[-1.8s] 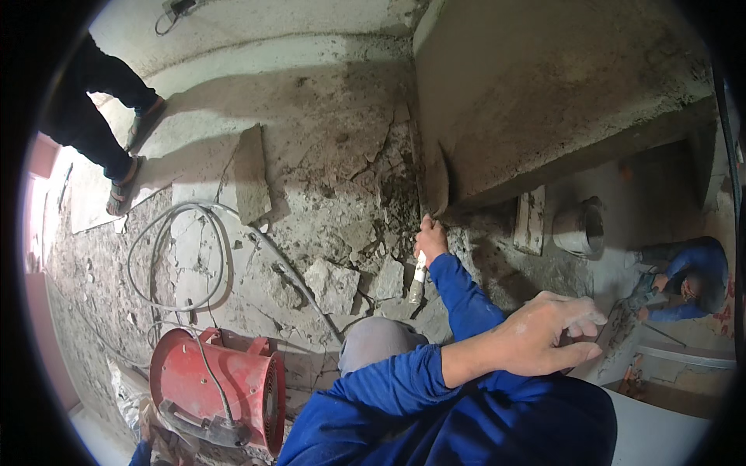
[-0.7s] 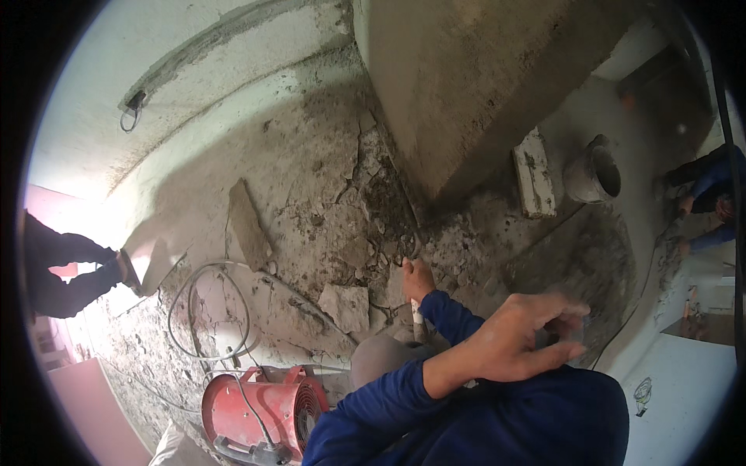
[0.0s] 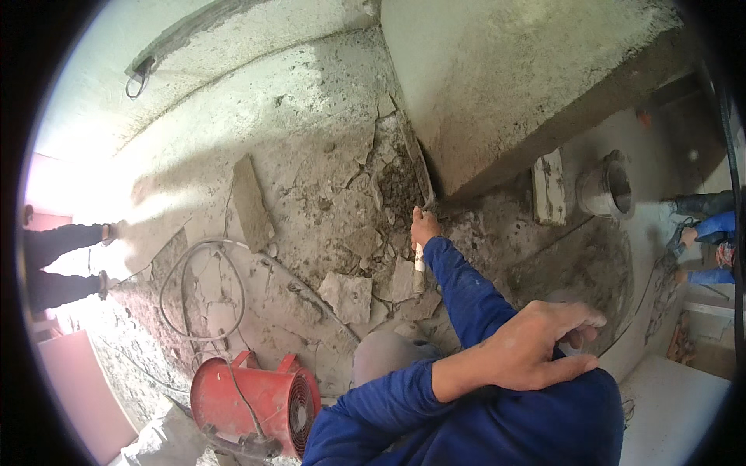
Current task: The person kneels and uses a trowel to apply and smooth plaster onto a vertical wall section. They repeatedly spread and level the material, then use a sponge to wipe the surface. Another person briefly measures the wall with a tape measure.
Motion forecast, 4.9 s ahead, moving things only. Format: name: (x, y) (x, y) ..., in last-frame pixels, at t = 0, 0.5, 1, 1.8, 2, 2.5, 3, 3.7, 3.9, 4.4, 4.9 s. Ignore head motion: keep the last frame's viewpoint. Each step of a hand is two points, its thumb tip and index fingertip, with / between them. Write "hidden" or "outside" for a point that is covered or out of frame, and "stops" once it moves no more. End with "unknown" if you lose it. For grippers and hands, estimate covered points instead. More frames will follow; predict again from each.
metal trowel with white handle: (424, 192) (434, 244) (432, 213) (431, 210) (427, 191) (429, 250) (481, 213) (480, 213) (477, 227) (439, 217) (442, 267)
left hand: (588, 366)/(599, 321) (592, 372)/(603, 334) (591, 368)/(602, 326) (597, 375)/(606, 336) (591, 377)/(604, 337) (603, 366)/(609, 329) (613, 360)/(614, 329) (609, 345)/(606, 317) (607, 348)/(606, 320) (617, 346)/(616, 319) (611, 335)/(607, 310)
right hand: (416, 211)/(418, 223) (422, 269)/(429, 276) (422, 229)/(421, 249) (422, 227)/(423, 239) (419, 204)/(418, 222) (427, 281)/(438, 282) (494, 236)/(498, 221) (496, 235)/(498, 227) (499, 246)/(501, 236) (434, 247)/(442, 249) (446, 290)/(451, 282)

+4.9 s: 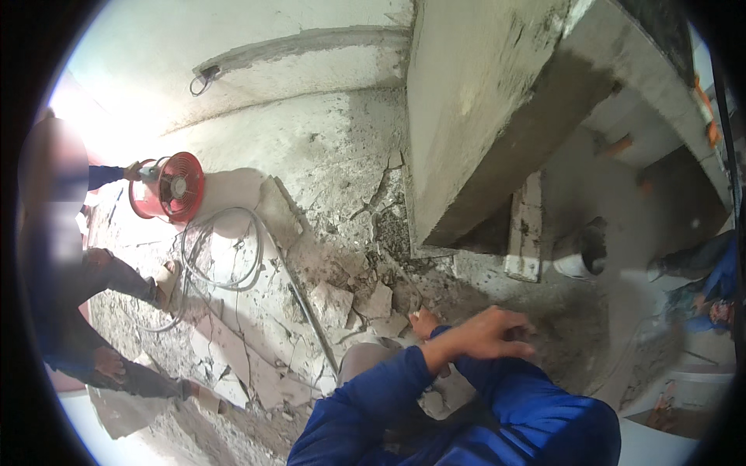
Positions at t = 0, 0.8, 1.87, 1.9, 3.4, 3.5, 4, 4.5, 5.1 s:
metal trowel with white handle: (415, 297) (549, 426) (566, 441) (568, 441) (485, 186) (476, 194) (452, 209) (437, 231) (412, 223)
left hand: (525, 353)/(527, 335) (332, 461)/(340, 456) outside outside (270, 356)/(288, 368) (277, 371)/(291, 384) (278, 397)/(290, 407) (280, 380)/(291, 388) (260, 392)/(266, 386)
right hand: (414, 316)/(421, 312) (544, 449)/(545, 445) (539, 461)/(539, 452) (544, 455)/(542, 449) (440, 235)/(462, 265) (433, 240)/(452, 270) (420, 247)/(433, 262) (412, 262)/(421, 283) (400, 245)/(407, 259)

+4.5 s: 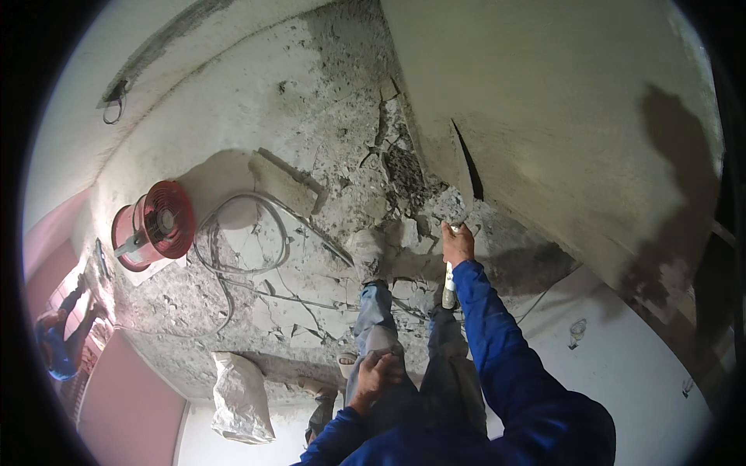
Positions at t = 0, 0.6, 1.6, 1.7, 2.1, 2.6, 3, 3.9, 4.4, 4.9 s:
metal trowel with white handle: (465, 200) (422, 157) (525, 335) (524, 330) (535, 320) (538, 315) (556, 273) (551, 244) stops
left hand: (387, 356)/(390, 352) (378, 369)/(377, 362) (384, 343)/(365, 324) (377, 350)/(357, 331) (477, 397)/(453, 384) (431, 394)/(423, 377) (427, 406)/(408, 403) (446, 386)/(425, 366) (556, 299)/(545, 290) (550, 261)/(544, 254)
right hand: (441, 219)/(448, 228) (409, 172)/(417, 181) (509, 360)/(514, 359) (506, 355)/(510, 355) (517, 344)/(519, 343) (505, 336)/(503, 337) (528, 290)/(521, 292) (500, 310)/(498, 308) (563, 267)/(559, 262) (556, 152)/(561, 155)

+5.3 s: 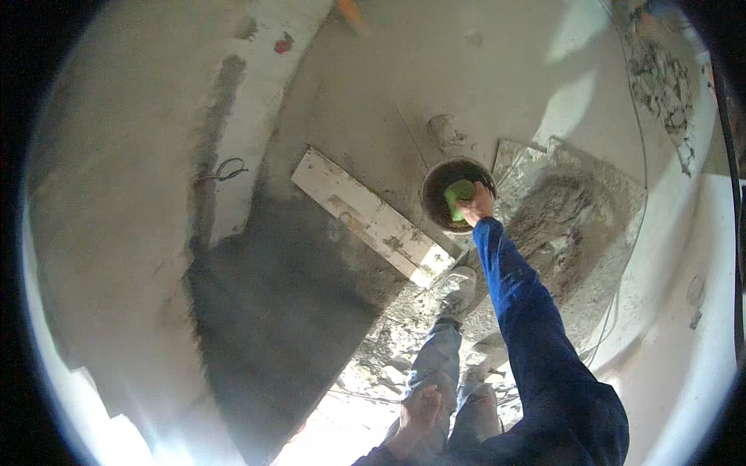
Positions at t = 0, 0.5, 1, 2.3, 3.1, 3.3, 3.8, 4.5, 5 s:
green sponge: (459, 198) (481, 188) (514, 400) outside (197, 422) (200, 420) (242, 431) (231, 430) (227, 380)
rectangular plastering float with teal handle: (188, 462) (188, 462) (188, 462) outside outside outside (288, 455) (288, 443) (289, 423)
left hand: (437, 396)/(431, 389) (447, 399)/(445, 391) (447, 459)/(443, 429) outside/(256, 457) (188, 420)/(196, 409) (198, 423)/(206, 415) (245, 439)/(257, 435) (238, 438)/(241, 431) (235, 387)/(241, 378)
right hand: (455, 199)/(470, 184) (487, 186)/(488, 175) (522, 408)/(512, 373) outside/(155, 463) outside outside outside/(297, 465) (294, 454)/(294, 445) (295, 431)/(297, 425)

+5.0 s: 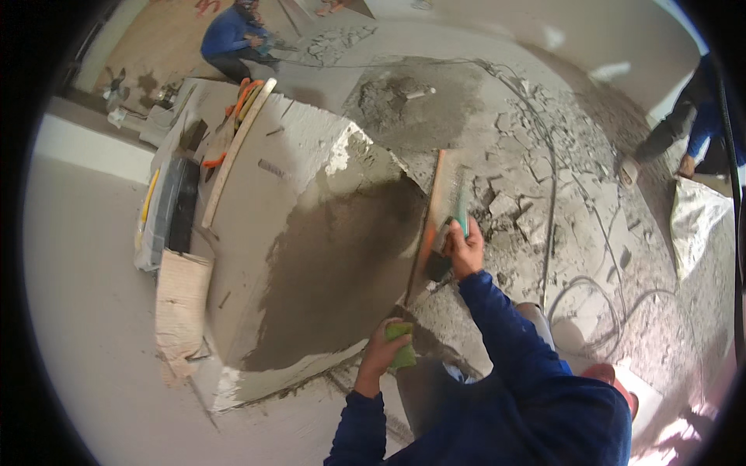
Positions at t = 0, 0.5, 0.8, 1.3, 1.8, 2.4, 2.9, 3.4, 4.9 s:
green sponge: (400, 345) (416, 284) (377, 251) (418, 258) (451, 290) (461, 279) (431, 271) (406, 321) (402, 323)
rectangular plastering float with teal handle: (439, 227) (470, 216) (486, 214) (516, 211) (521, 207) (523, 206) (509, 205) (443, 226) (354, 213)
left hand: (411, 335)/(404, 319) (420, 275)/(408, 262) (393, 247)/(373, 237) (420, 259)/(406, 249) (459, 288)/(451, 276) (465, 274)/(454, 262) (438, 270)/(426, 262) (408, 312)/(397, 307) (403, 314)/(393, 309)
right hand: (456, 224)/(453, 225) (484, 229)/(481, 226) (498, 225)/(494, 224) (533, 223)/(528, 224) (539, 222)/(536, 221) (542, 217)/(538, 218) (524, 212)/(522, 213) (458, 229)/(457, 225) (382, 241)/(390, 232)

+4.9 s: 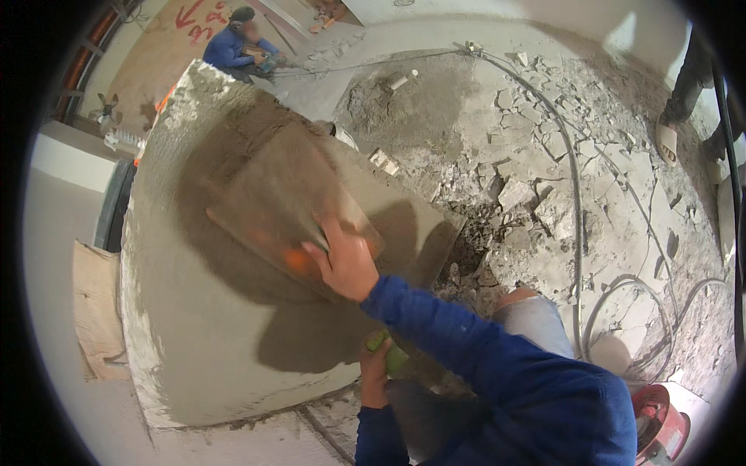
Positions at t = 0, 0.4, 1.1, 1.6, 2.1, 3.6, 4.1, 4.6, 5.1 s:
green sponge: (388, 352) (390, 357) (391, 345) (390, 345) (387, 350) (384, 358) (388, 348) (381, 355) (354, 368)
rectangular plastering float with teal handle: (296, 207) (386, 209) (245, 188) (227, 182) (198, 168) (235, 176) (238, 173) (267, 209) (392, 279)
left hand: (388, 341)/(378, 334) (392, 347)/(380, 337) (393, 335)/(382, 330) (390, 335)/(379, 332) (386, 340)/(374, 338) (383, 348)/(372, 344) (386, 339)/(375, 336) (376, 344)/(368, 341) (344, 358)/(342, 354)
right hand: (329, 241)/(341, 228) (393, 210)/(395, 211) (284, 221)/(283, 190) (260, 227)/(261, 193) (229, 209)/(231, 176) (268, 219)/(270, 191) (249, 191)/(254, 165) (284, 255)/(284, 221) (407, 270)/(404, 274)

